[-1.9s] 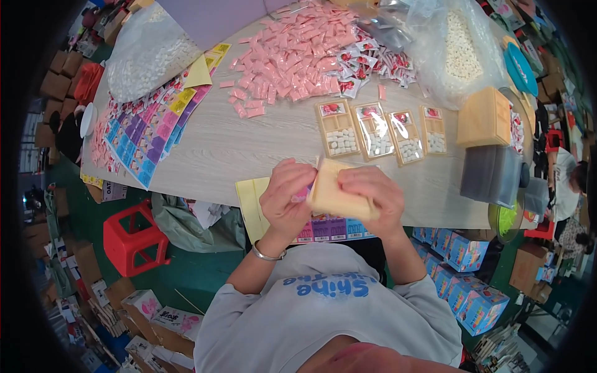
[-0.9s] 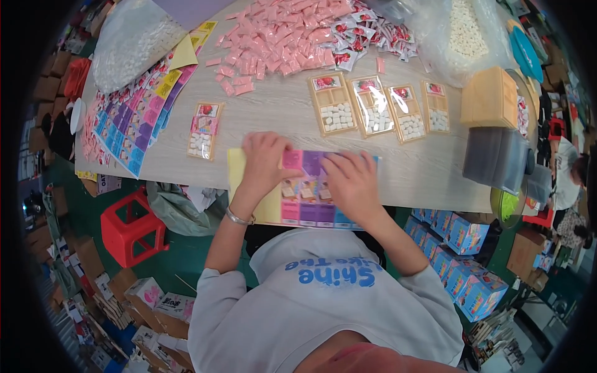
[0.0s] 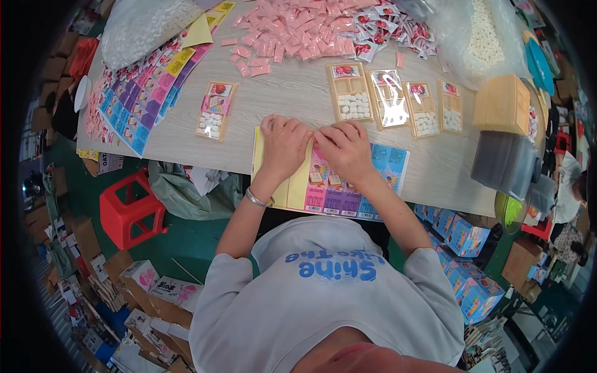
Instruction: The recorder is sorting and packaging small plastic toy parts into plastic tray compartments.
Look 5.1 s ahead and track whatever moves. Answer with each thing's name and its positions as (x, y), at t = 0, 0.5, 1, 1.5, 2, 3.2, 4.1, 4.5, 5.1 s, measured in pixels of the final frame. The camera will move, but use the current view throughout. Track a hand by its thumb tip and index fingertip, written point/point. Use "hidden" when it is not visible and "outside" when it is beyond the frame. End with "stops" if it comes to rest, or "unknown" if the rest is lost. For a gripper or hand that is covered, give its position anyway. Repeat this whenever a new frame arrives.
filled beige tray with clear lid: (350, 92) (350, 92) (341, 87) (342, 103) (344, 103) (373, 120) (209, 115) stops
filled beige tray with clear lid: (389, 98) (389, 98) (389, 98) (389, 98) (389, 98) (389, 98) (370, 97) (343, 102) (343, 102)
pink label strip: (317, 177) (330, 222) (360, 108) (350, 90) (348, 90) (373, 123) (214, 109) stops
left hand: (308, 132)/(305, 133) (313, 136)/(302, 130) (352, 123)/(351, 82) (335, 93)/(329, 95) (339, 100)/(324, 102) (340, 134)/(325, 111) (201, 107)/(197, 101) (322, 154)/(318, 136) (330, 141)/(322, 137)
right hand: (323, 145)/(318, 134) (363, 231)/(365, 228) (381, 107)/(391, 98) (365, 98)/(382, 85) (360, 97)/(377, 86) (370, 140)/(374, 121) (375, 129)/(369, 116) (353, 148)/(351, 136) (344, 156)/(343, 151)

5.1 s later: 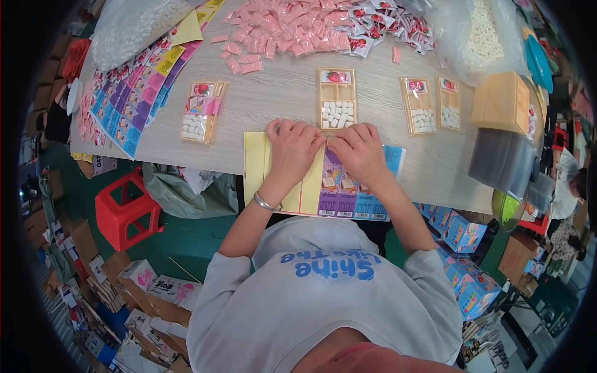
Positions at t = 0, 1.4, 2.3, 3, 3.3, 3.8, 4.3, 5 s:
filled beige tray with clear lid: (337, 99) (334, 102) (369, 121) (319, 147) (188, 119) (191, 112) stops
filled beige tray with clear lid: (419, 105) (419, 105) (419, 105) (419, 105) (414, 102) (336, 86) stops
purple label strip: (331, 179) (338, 91) (355, 118) (323, 149) (189, 114) (192, 105) stops
purple label strip: (348, 182) (348, 182) (348, 182) (348, 182) (348, 182) (348, 182) (347, 180) (364, 109)
left hand: (323, 140)/(315, 136) (327, 93)/(310, 93) (347, 117)/(333, 98) (306, 149)/(304, 129) (185, 108)/(179, 98) (301, 148)/(298, 122) (336, 144)/(332, 141) (344, 149)/(334, 127)
right hand: (338, 156)/(336, 151) (354, 92)/(373, 79) (372, 128)/(370, 115) (366, 160)/(371, 132) (417, 136)/(417, 115) (356, 137)/(358, 121) (351, 152)/(346, 143) (391, 109)/(403, 100)

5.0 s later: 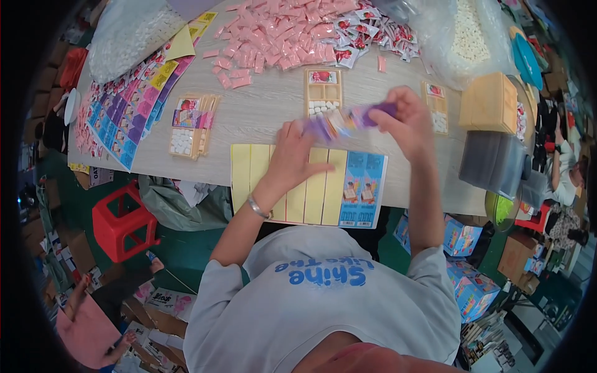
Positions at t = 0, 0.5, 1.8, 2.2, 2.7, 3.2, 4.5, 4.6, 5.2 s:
filled beige tray with clear lid: (323, 96) (323, 96) (361, 121) (359, 156) (326, 181) (192, 124) (185, 124) stops
filled beige tray with clear lid: (436, 107) (436, 107) (436, 107) (436, 107) (436, 107) (397, 102) (363, 103) stops
purple label strip: (348, 119) (327, 91) (344, 121) (347, 141) (326, 176) (194, 116) (186, 118) stops
blue label strip: (352, 189) (352, 189) (352, 189) (352, 189) (352, 189) (352, 189) (352, 189) (353, 190) (373, 254)
left hand: (333, 159)/(322, 138) (313, 89)/(303, 92) (339, 119)/(317, 91) (334, 155)/(325, 134) (310, 180)/(313, 165) (183, 116)/(170, 107) (341, 152)/(337, 146) stops
right hand: (375, 118)/(387, 109) (346, 91)/(357, 86) (364, 130)/(362, 111) (352, 159)/(351, 143) (347, 186)/(350, 165) (393, 132)/(398, 107) (361, 162)/(356, 153) (361, 163)/(356, 155) (416, 278)/(422, 275)

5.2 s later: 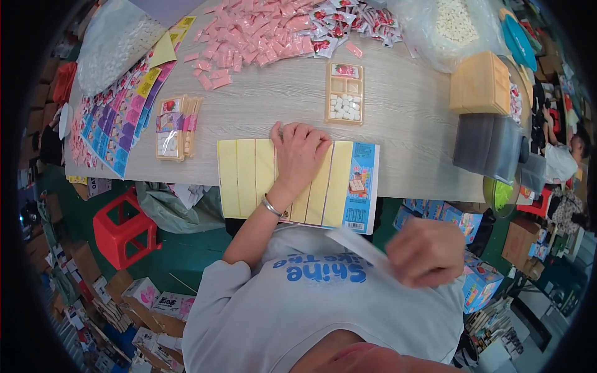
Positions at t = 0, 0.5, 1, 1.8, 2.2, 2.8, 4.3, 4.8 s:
filled beige tray with clear lid: (345, 92) (345, 92) (344, 94) (363, 116) (362, 118) (309, 163) hidden hidden
blue label strip: (359, 247) (349, 86) (353, 82) (355, 105) (346, 117) (299, 162) (168, 94) (168, 94)
empty beige compartment tray: hidden hidden hidden hidden hidden hidden (499, 82) (341, 95)
left hand: (328, 143)/(323, 139) (335, 86)/(331, 83) (336, 85)/(323, 83) (345, 108)/(341, 90) (311, 126)/(281, 96) (298, 170)/(298, 156) (320, 153)/(319, 123) (330, 105)/(330, 88)
right hand: (406, 270)/(413, 268) (370, 90)/(381, 89) (364, 86)/(377, 86) (379, 105)/(371, 93) (366, 130)/(362, 116) (316, 172)/(313, 154) (493, 85)/(495, 93) (344, 116)/(347, 116)

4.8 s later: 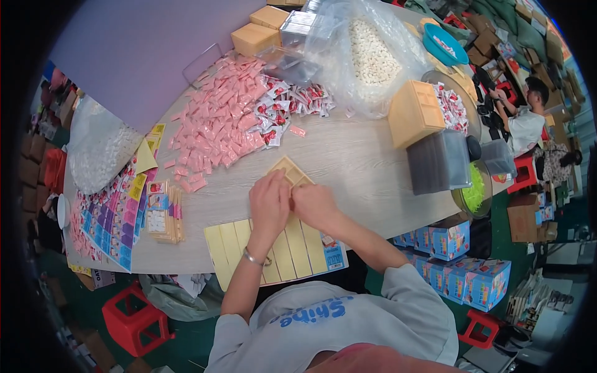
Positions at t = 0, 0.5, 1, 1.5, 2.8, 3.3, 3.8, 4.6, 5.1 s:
empty beige compartment tray: (290, 179) (281, 180) (268, 184) (235, 193) stops
empty beige compartment tray: hidden (421, 106) (303, 170) (299, 174) (266, 183) stops
empty beige compartment tray: hidden hidden hidden (423, 105) (318, 168) (303, 171) (296, 170) stops
empty beige compartment tray: hidden hidden hidden hidden (421, 101) (347, 136) (326, 168) (318, 174) (312, 182)
empty beige compartment tray: hidden hidden hidden hidden hidden (346, 138) (322, 169) (314, 175) (309, 183)
left hand: (286, 189)/(282, 174) (287, 194)/(284, 170) (281, 202)/(277, 169) (296, 188)/(294, 164) (321, 182)/(315, 159) (304, 184)/(299, 161) (314, 168)/(327, 153) (313, 182)/(303, 168) (309, 197)/(307, 189)
right hand: (301, 193)/(304, 192) (421, 107)/(425, 111) (301, 188)/(306, 188) (417, 102)/(425, 107) (421, 101)/(430, 102) (359, 146)/(363, 148) (329, 189)/(329, 193) (324, 193)/(322, 196) (318, 203)/(317, 207)

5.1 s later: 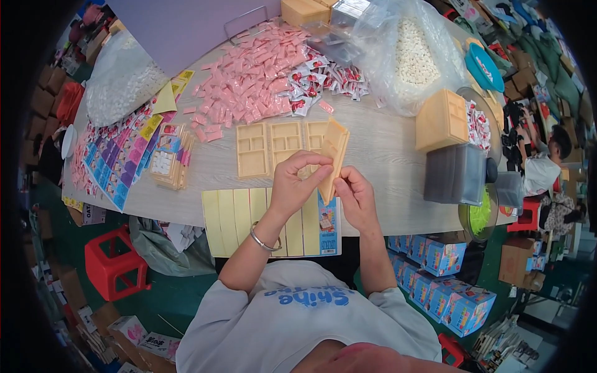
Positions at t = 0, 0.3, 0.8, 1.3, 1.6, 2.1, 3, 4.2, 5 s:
empty beige compartment tray: (335, 157) (334, 156) (357, 154) (346, 164) (346, 173) (351, 172) (352, 148) (370, 145) (370, 145)
empty beige compartment tray: (331, 157) (332, 155) (350, 154) (339, 163) (338, 165) (334, 165) (286, 162) (223, 161) (223, 161)
left hand: (328, 170)/(328, 162) (321, 176)/(322, 168) (340, 166)/(339, 167) (333, 172)/(336, 166) (333, 181)/(335, 175) (328, 190)/(328, 187) (273, 164)/(282, 158) (347, 169)/(344, 134) (380, 52)/(379, 51)
right hand: (335, 179)/(333, 183) (332, 181)/(334, 182) (350, 173)/(353, 176) (344, 182)/(345, 185) (345, 191)/(346, 193) (337, 202)/(345, 204) (346, 160)/(351, 160) (402, 78)/(426, 69) (418, 14)/outside

